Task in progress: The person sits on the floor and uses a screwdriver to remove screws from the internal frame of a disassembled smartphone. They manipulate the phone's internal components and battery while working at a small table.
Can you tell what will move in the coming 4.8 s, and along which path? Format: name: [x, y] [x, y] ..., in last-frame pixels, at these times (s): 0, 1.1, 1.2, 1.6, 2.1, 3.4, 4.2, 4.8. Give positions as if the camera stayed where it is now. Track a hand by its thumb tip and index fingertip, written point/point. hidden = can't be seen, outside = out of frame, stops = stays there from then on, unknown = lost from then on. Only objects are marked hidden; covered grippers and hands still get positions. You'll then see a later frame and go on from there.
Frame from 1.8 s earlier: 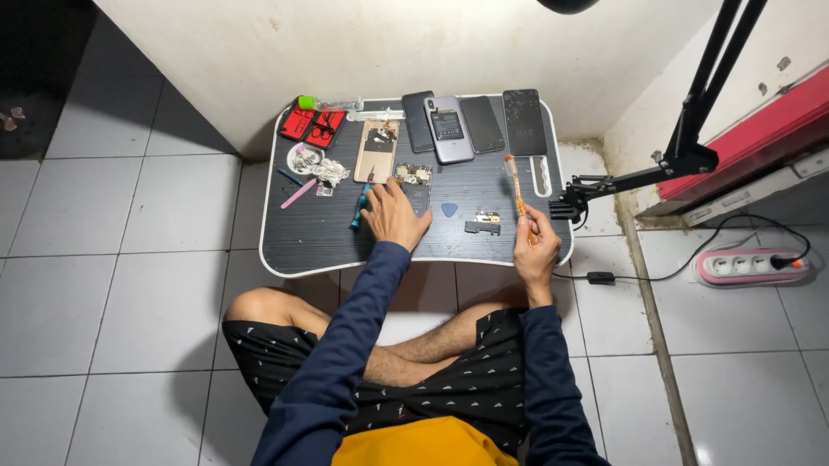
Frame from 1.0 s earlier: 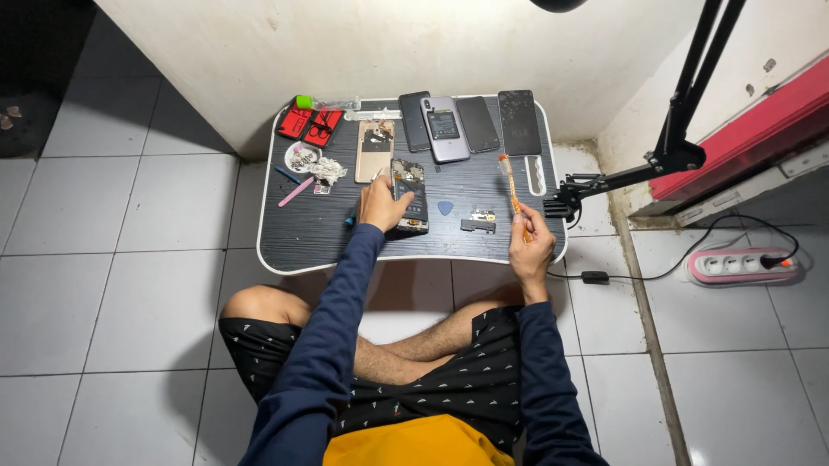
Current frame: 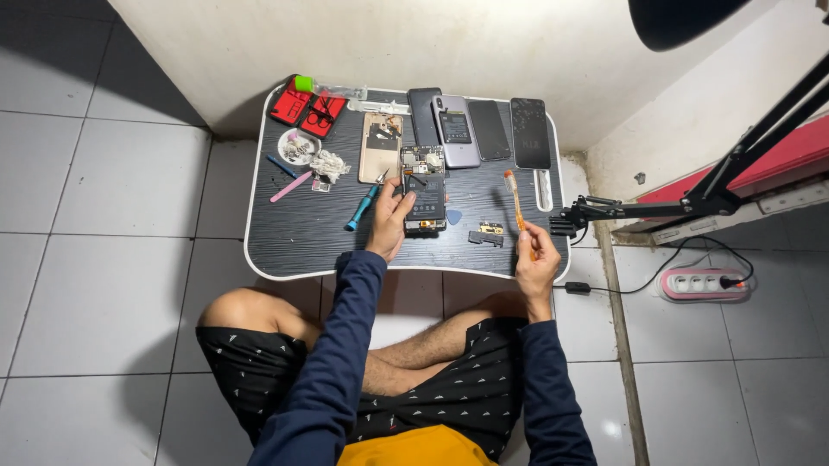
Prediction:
orange toothbrush: [518, 214] [474, 249] [490, 236] [481, 227] hidden hidden hidden hidden
left hand: [408, 192]/[405, 180] [408, 191]/[399, 176] [405, 190]/[398, 176] [395, 186]/[399, 173] stops
right hand: [526, 233]/[522, 223] [475, 275]/[473, 255] [494, 258]/[492, 241] [482, 234]/[488, 223] [426, 225]/[430, 215] [418, 196]/[430, 173] [428, 180]/[423, 161] [433, 181]/[425, 168]

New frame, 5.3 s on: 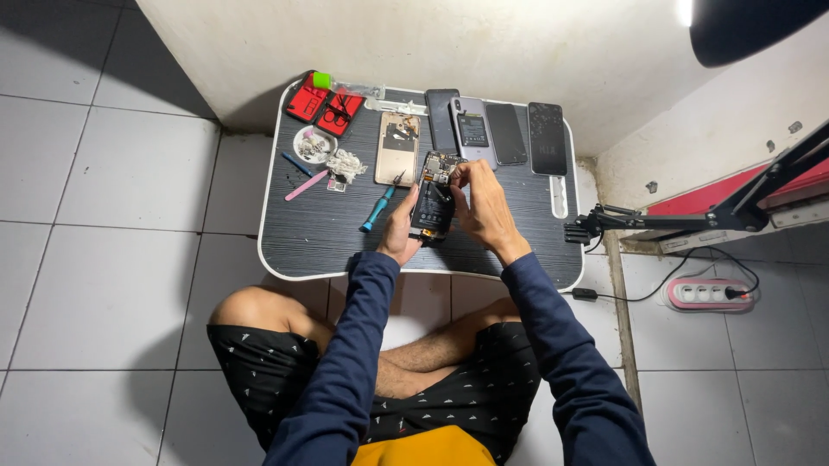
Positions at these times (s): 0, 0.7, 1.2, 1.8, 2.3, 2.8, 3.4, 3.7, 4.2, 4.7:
left hand: [416, 189]/[444, 187] [417, 188]/[441, 184] [412, 182]/[436, 177] [412, 186]/[427, 181] [399, 186]/[419, 188] [404, 187]/[419, 188] [405, 186]/[421, 181] [412, 189]/[435, 185] [418, 190]/[438, 192] [422, 193]/[437, 194]
right hand: [455, 186]/[453, 180] [455, 187]/[459, 174] [443, 217]/[471, 202] [434, 210]/[477, 198] [416, 202]/[468, 186] [413, 202]/[464, 187] [417, 212]/[464, 180] [420, 222]/[455, 184] [434, 193]/[437, 192] [444, 193]/[442, 192]

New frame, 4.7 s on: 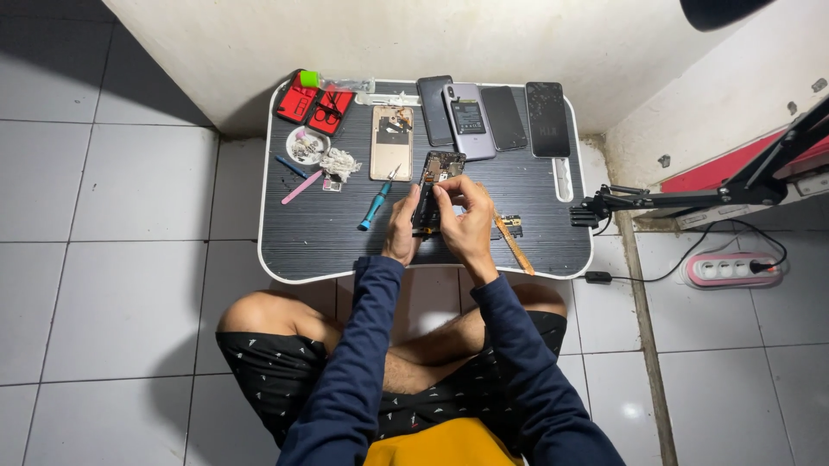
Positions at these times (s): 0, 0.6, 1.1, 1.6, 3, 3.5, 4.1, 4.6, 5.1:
left hand: [418, 187]/[434, 187] [408, 184]/[433, 186] [424, 182]/[436, 183] [419, 193]/[435, 173] [421, 193]/[436, 196] [422, 191]/[437, 202] [403, 185]/[421, 190] stops
right hand: [438, 187]/[436, 186] [431, 217]/[439, 200] [418, 225]/[430, 215] [416, 227]/[426, 208] [424, 233]/[438, 180] [438, 225]/[445, 186] [430, 237]/[446, 206] stops

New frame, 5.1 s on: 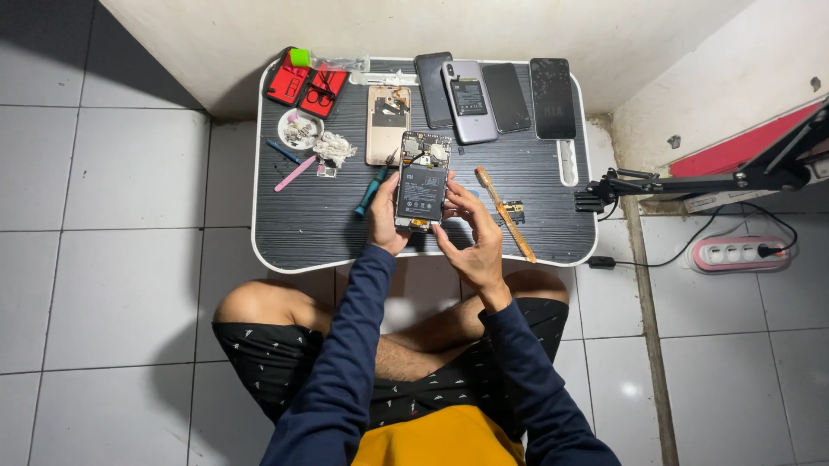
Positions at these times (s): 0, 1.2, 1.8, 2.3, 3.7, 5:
left hand: [396, 174]/[418, 169] [395, 174]/[415, 168] [408, 172]/[436, 170] [396, 187]/[413, 182] [419, 203]/[424, 191] [397, 187]/[415, 185]
right hand: [432, 224]/[449, 195] [432, 229]/[454, 195] [441, 215]/[456, 193] [446, 186]/[442, 184] [424, 211]/[413, 182] [434, 198]/[435, 183]

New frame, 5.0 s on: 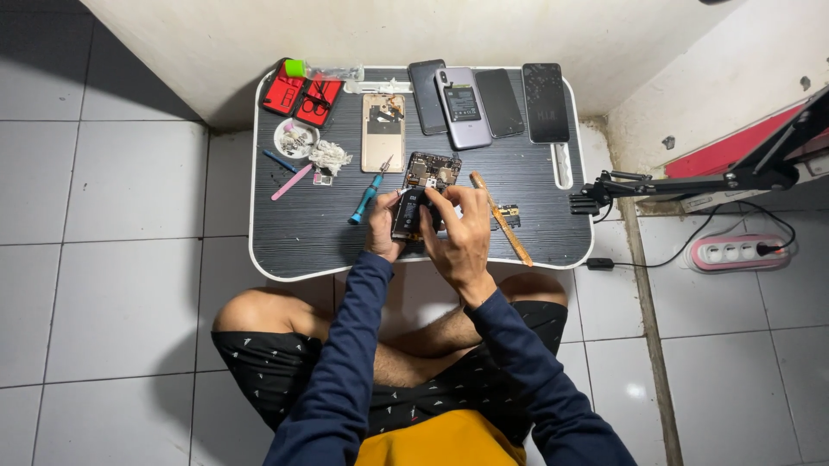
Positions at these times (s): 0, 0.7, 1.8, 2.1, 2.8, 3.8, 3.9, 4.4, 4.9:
left hand: [393, 194]/[411, 191] [401, 190]/[419, 192] [388, 200]/[433, 198] [390, 197]/[436, 196] [391, 196]/[440, 196] [393, 199]/[432, 196] stops
right hand: [427, 204]/[427, 189] [422, 208]/[436, 197] [473, 222]/[472, 225] stops

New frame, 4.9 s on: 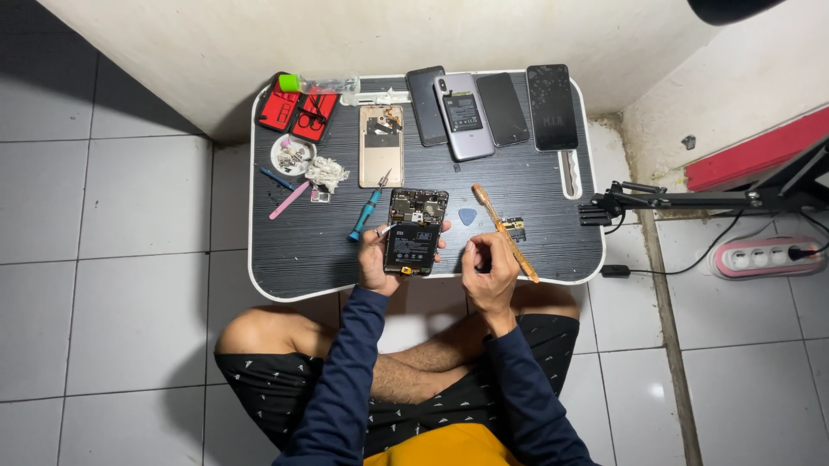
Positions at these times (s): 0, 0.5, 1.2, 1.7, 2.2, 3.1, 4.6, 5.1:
left hand: [382, 225]/[428, 219] [380, 232]/[430, 226] [385, 222]/[424, 216] [385, 219]/[405, 212] [387, 224]/[408, 215] [395, 225]/[422, 215] [396, 220]/[424, 214] [388, 221]/[411, 214]
right hand: [473, 241]/[471, 245] [474, 242]/[473, 245] [452, 232]/[467, 225] [431, 227]/[457, 216] [435, 230]/[459, 217] [434, 226]/[458, 197] [435, 229]/[463, 185] [431, 229]/[466, 183]

